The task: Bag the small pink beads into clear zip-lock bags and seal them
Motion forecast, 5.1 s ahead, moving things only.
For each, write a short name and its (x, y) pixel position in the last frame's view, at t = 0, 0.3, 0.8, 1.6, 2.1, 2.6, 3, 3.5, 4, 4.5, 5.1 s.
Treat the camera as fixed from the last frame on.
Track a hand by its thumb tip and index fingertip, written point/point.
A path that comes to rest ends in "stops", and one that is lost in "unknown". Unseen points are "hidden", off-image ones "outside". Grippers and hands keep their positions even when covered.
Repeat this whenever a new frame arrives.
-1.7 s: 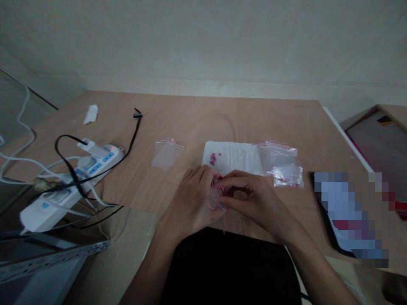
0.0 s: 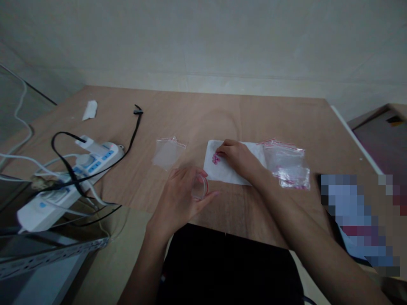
clear zip-lock bag: (199, 186) (198, 182) (207, 188) (198, 179) (215, 186) (226, 185) (226, 191) (231, 194) (235, 200) (237, 206) (294, 167)
left hand: (219, 193)/(205, 181) (217, 188)/(204, 176) (214, 186)/(212, 177) (216, 181)/(202, 171) (233, 203)/(212, 174) (213, 177)/(212, 181) (222, 179)/(220, 184) (230, 185)/(227, 187) (239, 187)/(240, 190) (235, 191)/(247, 193) (186, 154)/(168, 141)
right hand: (221, 153)/(215, 156) (221, 151)/(215, 153) (205, 183)/(194, 188) (221, 158)/(219, 159) (215, 202)/(217, 208) (240, 180)/(241, 182) (235, 186)/(234, 189) (235, 186)/(236, 188) (241, 192)/(239, 195) (250, 191)/(242, 197) (305, 142)/(313, 135)

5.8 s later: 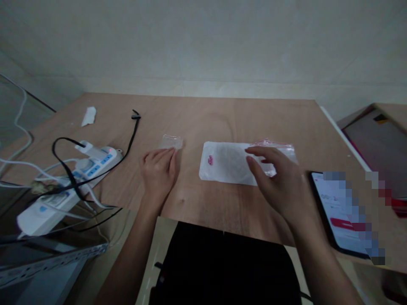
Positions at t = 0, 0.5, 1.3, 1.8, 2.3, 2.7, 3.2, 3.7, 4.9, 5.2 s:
clear zip-lock bag: (163, 151) (185, 169) (204, 190) (207, 189) (189, 189) (187, 190) (188, 190) (201, 191) (222, 191) (221, 194)
left hand: (176, 155)/(179, 154) (199, 184)/(209, 175) (220, 195)/(211, 164) (219, 202)/(214, 174) (205, 193)/(194, 180) (203, 195)/(194, 181) (205, 194)/(195, 180) (211, 187)/(207, 174) (212, 183)/(212, 184) (215, 185)/(213, 188)
right hand: (249, 158)/(243, 153) (205, 167)/(200, 167) (208, 185)/(199, 186) (197, 198)/(198, 189) (214, 164)/(212, 158) (212, 159)/(209, 160) (219, 156)/(212, 161) (205, 183)/(193, 187) (236, 186)/(237, 190) (227, 192)/(226, 192)

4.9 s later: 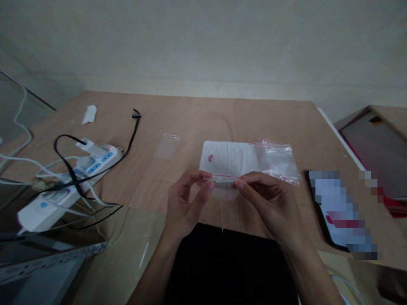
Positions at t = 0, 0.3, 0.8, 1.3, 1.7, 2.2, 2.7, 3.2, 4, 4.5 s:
clear zip-lock bag: (222, 187) (221, 190) (222, 197) (229, 202) (291, 163) (279, 162) stops
clear zip-lock bag: (167, 146) (167, 146) (167, 146) (167, 146) (167, 146) (172, 141) (176, 143) (199, 170) (191, 221) (202, 209)
left hand: (212, 180)/(211, 181) (214, 182)/(213, 185) (220, 188)/(221, 188) (228, 190)/(238, 193) (170, 150)/(175, 154) (182, 141)/(170, 136) (178, 141)/(178, 136) (188, 161)/(191, 161) (205, 191)/(203, 195) (218, 223)/(213, 189)
right hand: (235, 183)/(236, 187) (227, 188)/(226, 189) (229, 188)/(228, 193) (237, 190)/(231, 194) (297, 142)/(304, 132) (290, 149)/(299, 137) (264, 159)/(264, 147) (207, 164)/(204, 164) (204, 209)/(202, 212) (195, 217)/(200, 208)

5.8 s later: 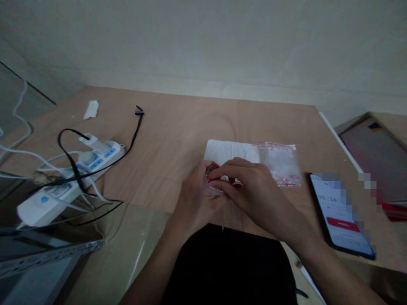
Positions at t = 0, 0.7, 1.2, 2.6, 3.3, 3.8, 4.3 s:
clear zip-lock bag: (214, 181) (231, 187) (234, 188) hidden hidden hidden hidden
bunch of clear zip-lock bags: (278, 162) (278, 162) (278, 162) (278, 162) (282, 161) (298, 138) (280, 144)
left hand: (226, 187)/(219, 172) (221, 179)/(219, 183) (229, 180)/(226, 184) (229, 173)/(238, 185) (226, 181)/(233, 194) (219, 183)/(225, 194) (215, 182)/(221, 193)
right hand: (211, 180)/(205, 185) (244, 184)/(243, 173) (241, 188)/(240, 186) unknown

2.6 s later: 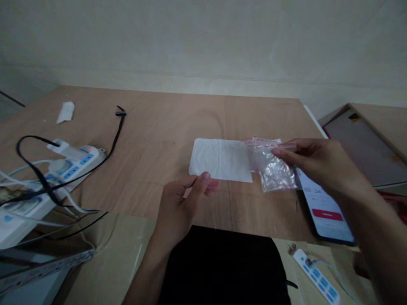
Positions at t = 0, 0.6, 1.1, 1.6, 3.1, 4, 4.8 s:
bunch of clear zip-lock bags: (262, 154) (267, 156) (281, 133) (265, 139) (157, 145) stops
clear zip-lock bag: hidden hidden hidden hidden (168, 164) (200, 178) (221, 191)
left hand: (211, 174)/(221, 186) (209, 183)/(217, 195) (202, 185)/(210, 196) (198, 184)/(207, 195) (167, 156)/(171, 160) (197, 180)/(199, 192) (203, 176)/(202, 197)

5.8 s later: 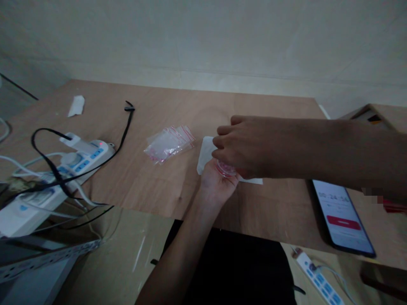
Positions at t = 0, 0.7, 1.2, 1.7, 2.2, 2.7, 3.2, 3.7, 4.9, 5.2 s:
clear zip-lock bag: (226, 168) (272, 145) stops
clear zip-lock bag: hidden hidden hidden hidden (169, 147) (172, 149) (209, 168) (224, 151) (235, 187) (236, 179)
left hand: (221, 152)/(227, 160) (234, 144)/(231, 145) (180, 139)/(163, 128) (182, 149)/(167, 129) (182, 150)/(169, 136) (177, 148)/(176, 149) (202, 151)/(202, 154) (224, 161)/(228, 161) (223, 168)/(224, 187) (218, 168)/(211, 190)
right hand: (224, 119)/(232, 137) (261, 148)/(273, 140) (268, 143)/(283, 132) (268, 145)/(276, 135) (269, 146)/(275, 137) (270, 143)/(274, 134) (213, 169)/(207, 172) (230, 172)/(216, 163) (221, 215)/(222, 157) (231, 203)/(221, 160)

